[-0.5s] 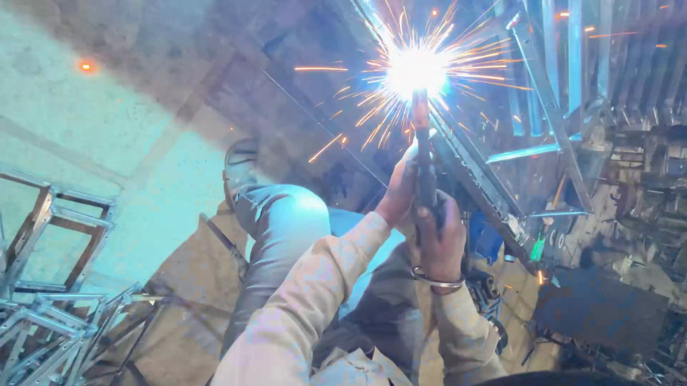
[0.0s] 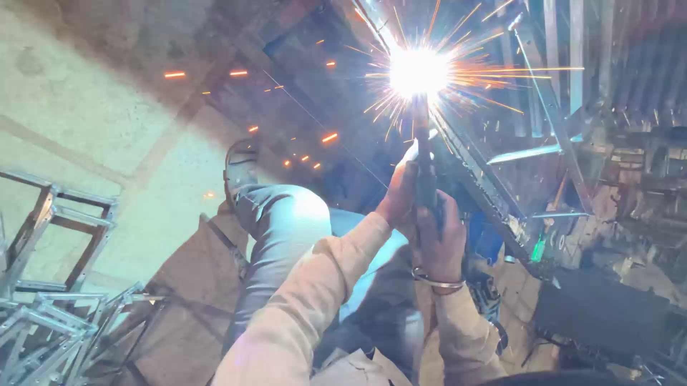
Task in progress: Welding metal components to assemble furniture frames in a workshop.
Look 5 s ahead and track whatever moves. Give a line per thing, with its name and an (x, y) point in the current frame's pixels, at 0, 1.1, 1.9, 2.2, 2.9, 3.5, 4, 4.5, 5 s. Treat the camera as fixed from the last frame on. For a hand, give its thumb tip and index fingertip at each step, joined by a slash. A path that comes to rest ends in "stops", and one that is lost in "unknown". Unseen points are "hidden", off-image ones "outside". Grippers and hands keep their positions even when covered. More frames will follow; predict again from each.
welding torch: (424, 161) (420, 162) (417, 160) (415, 161) (425, 163) (453, 228) (437, 241) (413, 221) (429, 201)
rectangular steel tube frame with crossbar: (515, 145) (515, 145) (515, 145) (515, 145) (515, 145) (515, 145) (515, 145) (523, 176) (531, 202)
left hand: (410, 161)/(431, 147) (409, 155)/(429, 139) (403, 164)/(423, 145) (400, 161)/(423, 141) (410, 174)/(417, 143) (338, 150)/(315, 143) outside (526, 170)/(484, 188) (529, 228)/(481, 236)
right hand: (423, 206)/(427, 193) (418, 208)/(425, 193) (415, 209)/(423, 192) (415, 207)/(419, 194) (424, 215)/(426, 200) (446, 258)/(437, 257) (433, 263)/(419, 258) (410, 237)/(395, 235) (424, 218)/(414, 214)

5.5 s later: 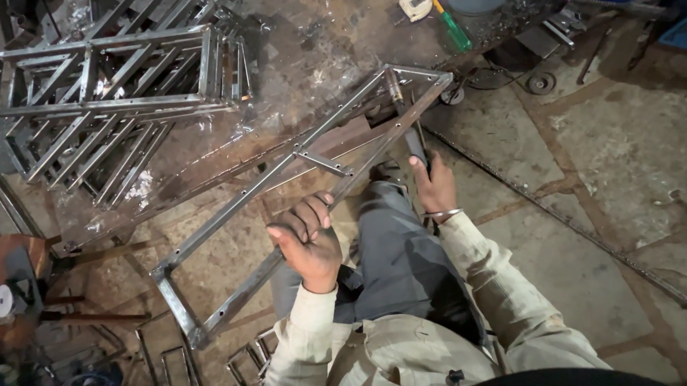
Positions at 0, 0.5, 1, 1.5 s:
right hand: (414, 158)/(429, 149) (419, 158)/(422, 156) stops

